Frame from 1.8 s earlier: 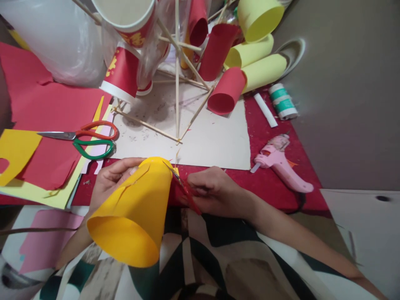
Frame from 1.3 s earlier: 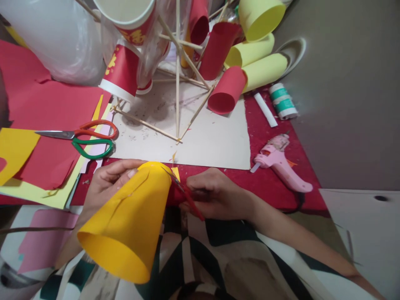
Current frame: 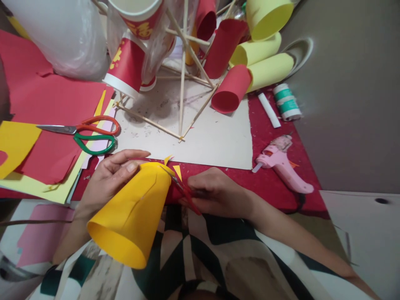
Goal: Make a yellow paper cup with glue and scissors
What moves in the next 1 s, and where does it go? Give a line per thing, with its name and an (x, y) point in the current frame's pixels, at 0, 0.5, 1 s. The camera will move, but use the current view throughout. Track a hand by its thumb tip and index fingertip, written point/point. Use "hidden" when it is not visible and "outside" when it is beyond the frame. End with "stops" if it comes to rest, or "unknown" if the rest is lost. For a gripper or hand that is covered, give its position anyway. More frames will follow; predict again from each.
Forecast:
left hand: (144, 164)/(146, 156) (147, 165)/(145, 170) (146, 168)/(146, 173)

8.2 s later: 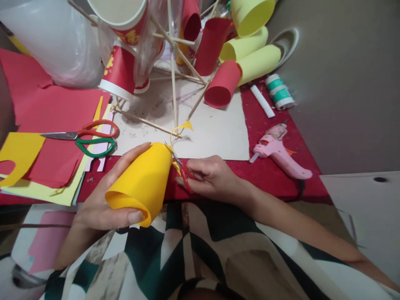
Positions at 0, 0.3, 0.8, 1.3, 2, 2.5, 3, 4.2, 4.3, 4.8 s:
yellow paper cup: (141, 184) (141, 187) (140, 190) (140, 190) (136, 188) (73, 141) (59, 117) (129, 83) (131, 88) (159, 81)
small red-handled scissors: (181, 169) (181, 170) (181, 172) (181, 172) (179, 168) (191, 156) (197, 143) (245, 72) (247, 65) (250, 85)
curved yellow paper strip: (180, 129) (180, 130) (180, 131) (173, 132) (174, 168) (148, 172) (148, 172) hidden hidden hidden
left hand: (142, 214)/(147, 146) (140, 218)/(149, 148) (136, 220)/(149, 151) (142, 224)/(153, 151) (130, 220)/(148, 153) (4, 150)/(85, 127) outside/(86, 101) (160, 100)/(157, 68) (157, 96)/(154, 65) (182, 88)/(190, 69)
right hand: (177, 179)/(200, 183) (177, 180)/(201, 184) (176, 183)/(200, 184) (177, 181)/(200, 184) (178, 177)/(199, 183) (176, 168)/(184, 168) (176, 169)/(168, 161) (242, 79)/(186, 89) (242, 79)/(192, 78) (216, 119)/(192, 80)

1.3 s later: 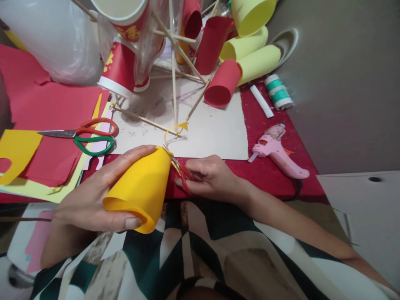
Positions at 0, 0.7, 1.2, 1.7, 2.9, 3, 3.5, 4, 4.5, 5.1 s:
yellow paper cup: (140, 188) (135, 186) (72, 138) (57, 114) (129, 79) (132, 85) (160, 77) (174, 118) (194, 133) (207, 130)
small red-handled scissors: (181, 171) (178, 167) (191, 155) (198, 141) (248, 69) (250, 63) (252, 83) (289, 74) (269, 72) hidden
curved yellow paper strip: (173, 131) (173, 167) (147, 171) (147, 171) hidden hidden hidden hidden hidden hidden
left hand: (141, 222)/(153, 149) (129, 218)/(148, 151) outside/(83, 124) outside/(85, 97) (161, 97)/(158, 64) (159, 93)/(155, 62) (184, 84)/(192, 66) (197, 143)/(183, 117) (205, 158)/(193, 110) (211, 159)/(205, 99)
right hand: (176, 180)/(200, 183) (178, 176)/(198, 182) (176, 167)/(184, 167) (177, 167)/(168, 160) (245, 75)/(187, 86) (245, 75)/(193, 76) (218, 116)/(194, 77) (251, 102)/(221, 58) (246, 90)/(208, 68) unknown

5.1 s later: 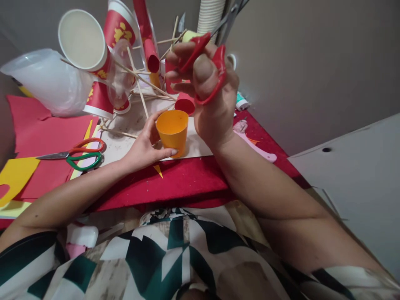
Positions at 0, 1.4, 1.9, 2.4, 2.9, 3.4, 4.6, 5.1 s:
yellow paper cup: (173, 133) (136, 136) (137, 140) (127, 144) (137, 147) (137, 148) (138, 150) (138, 151)
small red-handled scissors: (211, 52) (212, 203) (183, 182) (175, 203) (168, 200) (169, 196) stops
left hand: (179, 156)/(167, 111) (142, 136)/(153, 135) (136, 143)/(152, 141) (136, 153)/(145, 147) (136, 144)/(154, 147) (136, 154)/(156, 150) (138, 159)/(157, 154) (140, 161)/(154, 156)
right hand: (190, 51)/(175, 55) (193, 228)/(193, 213) (170, 189)/(186, 185) (164, 233)/(189, 217) (159, 214)/(180, 224) (161, 204)/(183, 220) stops

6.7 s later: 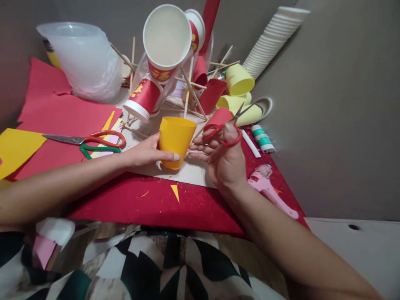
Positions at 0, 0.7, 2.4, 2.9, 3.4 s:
yellow paper cup: (176, 142) (181, 128) (140, 134) (147, 134) (154, 135)
small red-handled scissors: (229, 127) (226, 132) (183, 163) (189, 159) (186, 162)
left hand: (184, 160)/(184, 148) (197, 155)/(200, 144) (172, 164)/(169, 89) unknown
right hand: (232, 118)/(205, 136) (218, 130)/(205, 137) (168, 168)/(182, 172) (174, 163)/(188, 169) (175, 164)/(189, 168)

